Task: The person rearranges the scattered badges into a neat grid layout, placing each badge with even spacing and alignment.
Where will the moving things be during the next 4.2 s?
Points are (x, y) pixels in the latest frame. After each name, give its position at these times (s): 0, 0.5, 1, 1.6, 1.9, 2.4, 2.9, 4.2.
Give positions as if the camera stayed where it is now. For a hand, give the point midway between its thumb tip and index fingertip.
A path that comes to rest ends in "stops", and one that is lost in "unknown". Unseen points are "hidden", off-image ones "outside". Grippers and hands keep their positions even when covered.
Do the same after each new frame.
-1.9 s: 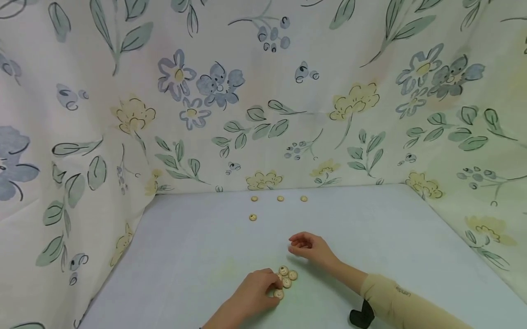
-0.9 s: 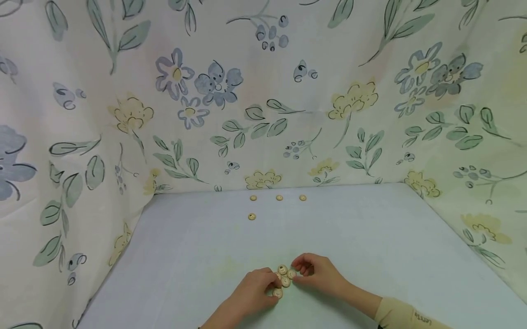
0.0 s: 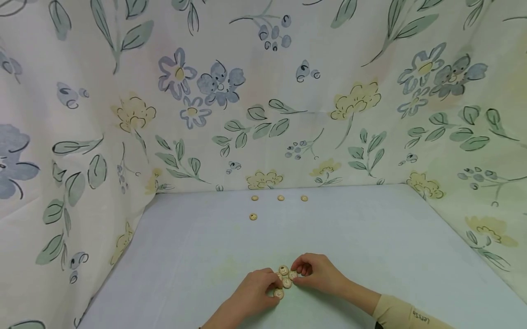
round wooden badge: (293, 275) (293, 275) (294, 273) (294, 264) (294, 254) (290, 234) (286, 223) (282, 217)
right hand: (293, 278) (293, 277) (294, 277) (294, 267) (294, 257) (291, 237) (287, 225) (283, 219)

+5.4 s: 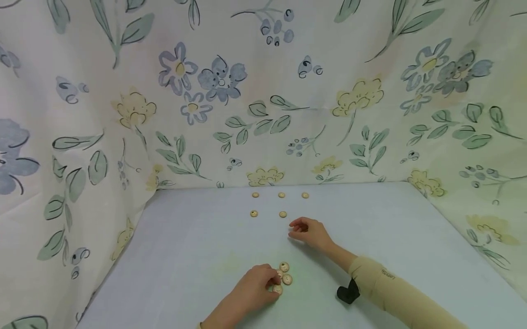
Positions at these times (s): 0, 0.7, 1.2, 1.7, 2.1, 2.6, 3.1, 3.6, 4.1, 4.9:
round wooden badge: (287, 279) (287, 279) (287, 279) (287, 279) (287, 279) (287, 280) (289, 279) (292, 272) (300, 249) (309, 219)
right hand: (290, 232) (290, 259) (288, 278) (286, 282) (286, 283) (287, 283) (288, 281) (291, 275) (299, 252) (310, 221)

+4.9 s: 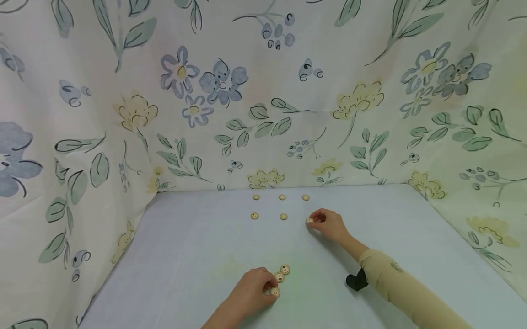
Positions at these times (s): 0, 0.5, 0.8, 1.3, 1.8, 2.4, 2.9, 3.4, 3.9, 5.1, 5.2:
right hand: (311, 223) (312, 218) (311, 218) (311, 218) (311, 218) (312, 218) (307, 227) (298, 243) (291, 259) (286, 272) (285, 272)

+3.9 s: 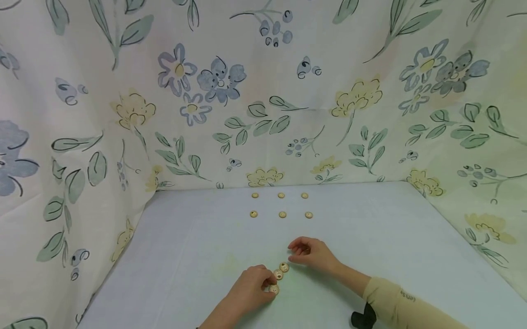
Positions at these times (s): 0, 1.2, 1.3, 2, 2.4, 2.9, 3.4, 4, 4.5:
round wooden badge: (284, 267) (284, 267) (284, 267) (285, 268) (285, 267) (284, 259) (274, 247) (256, 241) (250, 241)
right hand: (290, 257) (284, 270) (284, 270) (285, 271) (285, 269) (284, 261) (274, 250) (256, 243) (250, 243)

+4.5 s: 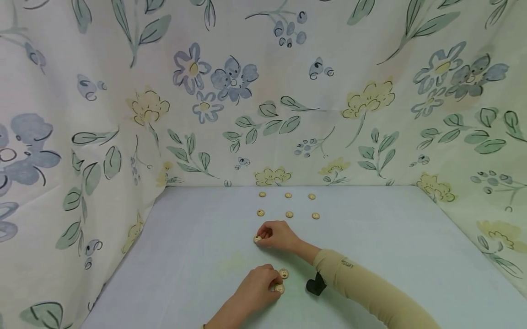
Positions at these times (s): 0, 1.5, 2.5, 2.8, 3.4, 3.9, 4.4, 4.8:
right hand: (257, 241) (256, 241) (276, 242) (280, 246) (285, 258) (285, 268) (284, 274) (283, 276)

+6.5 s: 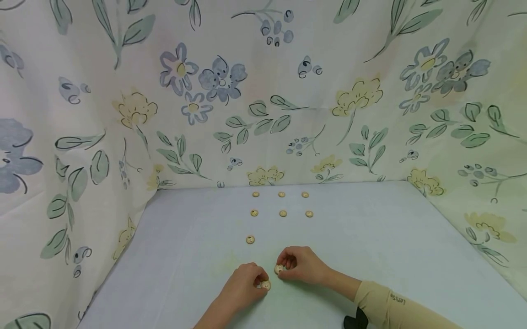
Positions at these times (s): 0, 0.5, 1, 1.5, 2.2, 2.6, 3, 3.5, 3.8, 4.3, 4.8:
round wooden badge: (279, 269) (280, 257) (284, 243) stops
right hand: (278, 272) (279, 260) (283, 246) (284, 241) (284, 242) (284, 242) (288, 245) (296, 263) (297, 275) (297, 285) (298, 285)

